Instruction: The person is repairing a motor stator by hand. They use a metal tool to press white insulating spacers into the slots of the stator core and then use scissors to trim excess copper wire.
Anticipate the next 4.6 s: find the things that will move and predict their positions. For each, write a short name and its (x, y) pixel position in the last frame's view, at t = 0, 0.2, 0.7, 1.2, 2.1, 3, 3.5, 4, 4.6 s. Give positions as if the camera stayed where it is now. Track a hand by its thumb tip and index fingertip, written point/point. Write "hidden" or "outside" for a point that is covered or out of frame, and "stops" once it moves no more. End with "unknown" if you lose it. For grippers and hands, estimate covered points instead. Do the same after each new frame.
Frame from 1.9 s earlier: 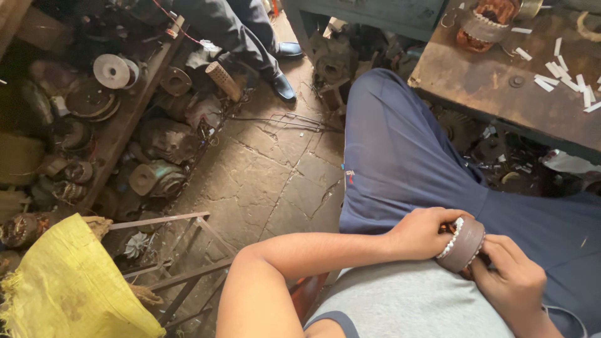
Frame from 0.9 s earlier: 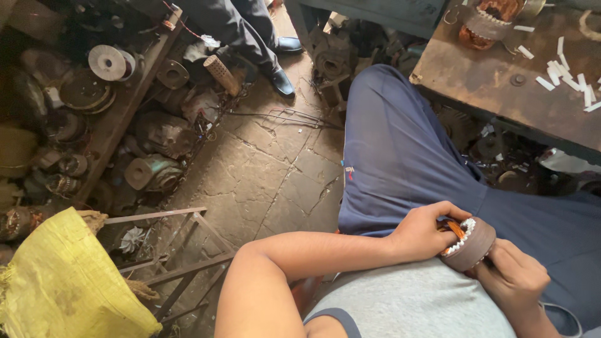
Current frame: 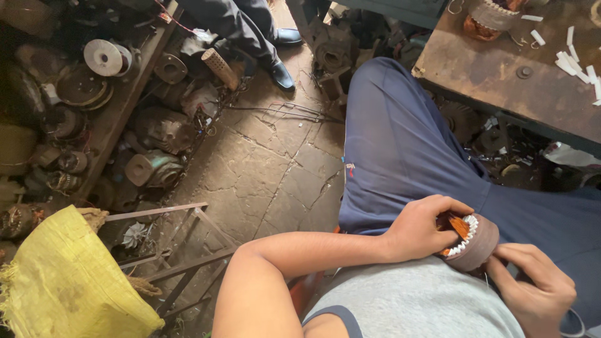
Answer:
motor stator core with white slot insulation: (472, 242) (472, 241) (475, 247) (475, 241) (473, 244) (482, 255) (478, 261) (473, 262) (471, 265)
copper wire coil: (458, 226) (456, 225) (458, 232) (457, 225) (454, 228) (460, 239) (456, 245) (451, 247) (448, 250)
left hand: (457, 233)/(468, 211) (457, 233)/(471, 213) (454, 234)/(476, 214) (454, 224)/(463, 212) (464, 236)/(469, 218) (472, 242)/(491, 230) (470, 259)/(491, 236) (467, 257)/(490, 239) (468, 259)/(490, 243)
right hand: (487, 257)/(495, 247) (482, 251)/(488, 241) (479, 259)/(485, 238) (480, 254)/(488, 241) (487, 253)/(492, 243) (503, 278)/(507, 268) (503, 279)/(499, 266) (491, 279)/(489, 260) (481, 273)/(477, 254)

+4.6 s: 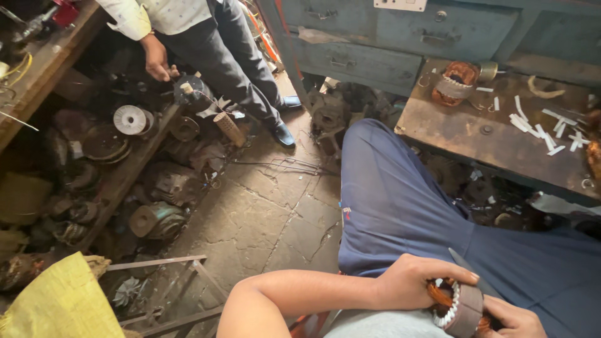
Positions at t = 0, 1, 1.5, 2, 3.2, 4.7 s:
motor stator core with white slot insulation: (462, 309) (469, 307) (466, 305) (465, 304) (473, 293) (477, 287)
copper wire coil: (439, 294) (448, 292) (446, 292) (445, 292) (452, 290) (448, 284)
left hand: (453, 297)/(469, 281) (456, 295)/(473, 279) (450, 295)/(471, 278) (447, 294)/(469, 274) (434, 283)/(465, 254) (435, 271)/(458, 249)
right hand: (477, 322)/(472, 301) (480, 321)/(477, 290) (481, 315)/(479, 294) (479, 313)/(480, 300) (475, 322)/(501, 302) (488, 305)/(495, 286)

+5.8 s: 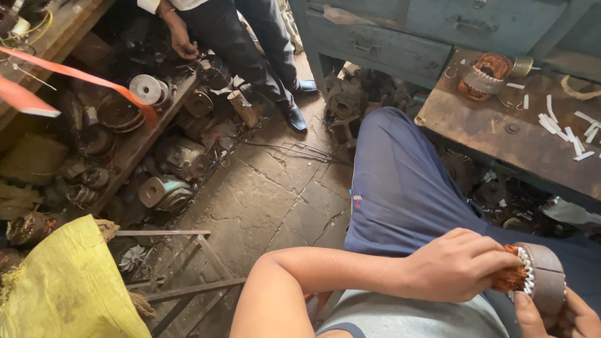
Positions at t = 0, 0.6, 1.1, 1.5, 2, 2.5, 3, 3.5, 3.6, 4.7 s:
motor stator core with white slot insulation: (537, 277) (554, 282) (561, 282) (564, 276) (553, 256) outside (595, 224) (552, 220) (553, 227) (574, 298)
copper wire coil: (507, 272) (516, 275) (521, 278) (524, 274) (510, 258) outside outside (587, 294) (584, 297) (555, 296)
left hand: (492, 279)/(514, 262) (485, 264)/(494, 256) (522, 277)/(530, 258) (508, 268)/(522, 263) (503, 281)/(514, 273) (575, 260)/(595, 257) (568, 238)/(556, 184) (496, 213)/(538, 189) (493, 219)/(538, 190) outside/(517, 220)
right hand: (522, 298)/(536, 280) (551, 304)/(567, 300) (544, 299)/(575, 293) (540, 301)/(567, 293) (552, 290)/(582, 270) outside outside outside outside (545, 281)/(583, 286)

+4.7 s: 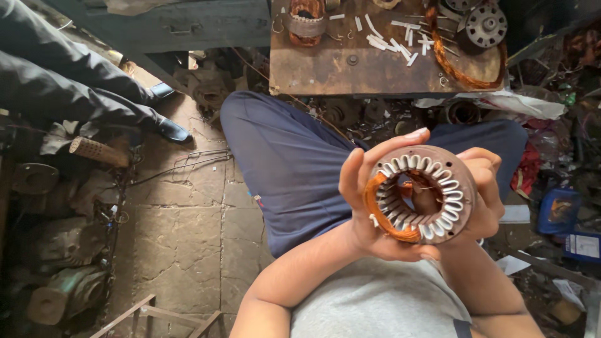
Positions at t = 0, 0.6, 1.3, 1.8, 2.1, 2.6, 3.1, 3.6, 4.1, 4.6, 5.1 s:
motor stator core with white slot insulation: (420, 194) (418, 201) (313, 137) (316, 137) (305, 128) (286, 132) (285, 144) (270, 135) (281, 131) (275, 118) (273, 125)
copper wire coil: (418, 190) (414, 193) (396, 162) (383, 187) (385, 172) (376, 168) (375, 142) (350, 165) (347, 175) (348, 146) (347, 165)
left hand: (434, 263)/(348, 152) (421, 280)/(343, 157) (272, 188)/(292, 102) (265, 168)/(310, 99) (257, 154)/(311, 91) (241, 175)/(269, 92) (262, 212)/(259, 112) (242, 195)/(236, 108) (240, 182)/(250, 103) (245, 167)/(257, 107) (234, 177)/(241, 105)
right hand: (407, 181)/(432, 169) (416, 193)/(447, 183) (425, 192)/(450, 151) (389, 226)/(403, 218) (459, 175)/(452, 161) (427, 194)/(436, 171) (329, 185)/(337, 151) (337, 212)/(346, 195) (353, 228)/(353, 214) (346, 212)/(347, 174) (347, 215)/(337, 194)

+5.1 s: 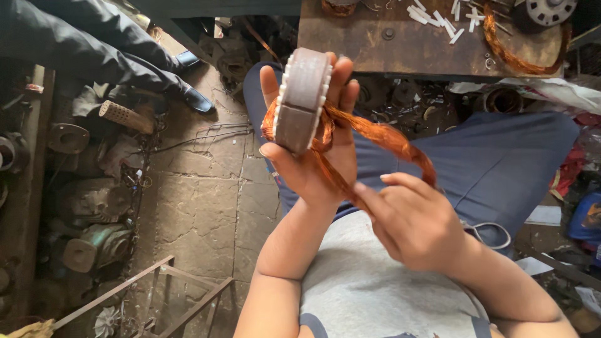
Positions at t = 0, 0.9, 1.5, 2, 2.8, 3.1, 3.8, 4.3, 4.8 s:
motor stator core with white slot insulation: (302, 100) (357, 144) (459, 185) (391, 158) (436, 191) (438, 195) (440, 199) (432, 180) (431, 184)
copper wire coil: (377, 150) (419, 162) (437, 174) (380, 160) (425, 189) (417, 194) (406, 190) (409, 172) (415, 176)
left hand: (257, 154)/(268, 76) (311, 215)/(291, 90) (441, 255)/(395, 139) (398, 205)/(350, 112) (445, 254)/(373, 137) (447, 258)/(378, 138) (454, 261)/(384, 141) (442, 244)/(374, 133) (440, 246)/(372, 134)
right hand: (371, 203)/(364, 181) (445, 214)/(446, 200) (441, 178)/(454, 144) (379, 156)/(387, 135) (425, 186)/(449, 164) (425, 182)/(452, 160) (424, 191)/(436, 173) (419, 185)/(447, 153) (448, 182)/(448, 170)

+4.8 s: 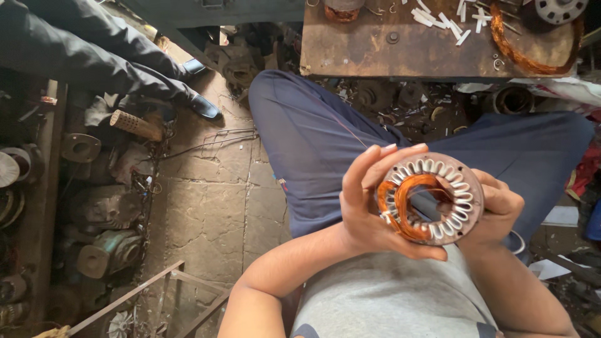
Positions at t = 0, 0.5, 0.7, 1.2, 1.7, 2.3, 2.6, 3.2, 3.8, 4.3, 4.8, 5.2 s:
motor stator core with white slot insulation: (431, 199) (416, 194) (424, 193) (443, 192) (491, 175) (473, 168) (491, 103) (485, 54) (460, 41) (449, 30) (455, 45) (464, 51)
copper wire coil: (417, 188) (402, 191) (413, 188) (358, 117) (384, 108) (383, 108) (387, 41) (416, 8) (399, 28) (405, 23) (406, 38) (417, 38)
left hand: (441, 262)/(371, 150) (418, 258)/(355, 136) (440, 254)/(353, 146) (435, 211)/(383, 281) (446, 206)/(445, 277) (414, 181)/(468, 145) (443, 121)/(483, 82) (447, 50)/(483, 35) (420, 43)/(461, 40) (439, 44)/(450, 27) (455, 49)/(456, 33) (461, 59)/(465, 45)
right hand: (451, 194)/(451, 182) (455, 185)/(462, 185) (451, 178)/(453, 181) (453, 223)/(512, 162) (488, 151)/(497, 122) (496, 149)/(501, 128) (511, 104)/(539, 56) (469, 102)/(482, 65) (413, 69)/(423, 35) (383, 74)/(389, 45) (419, 77)/(429, 52) (439, 74)/(450, 55)

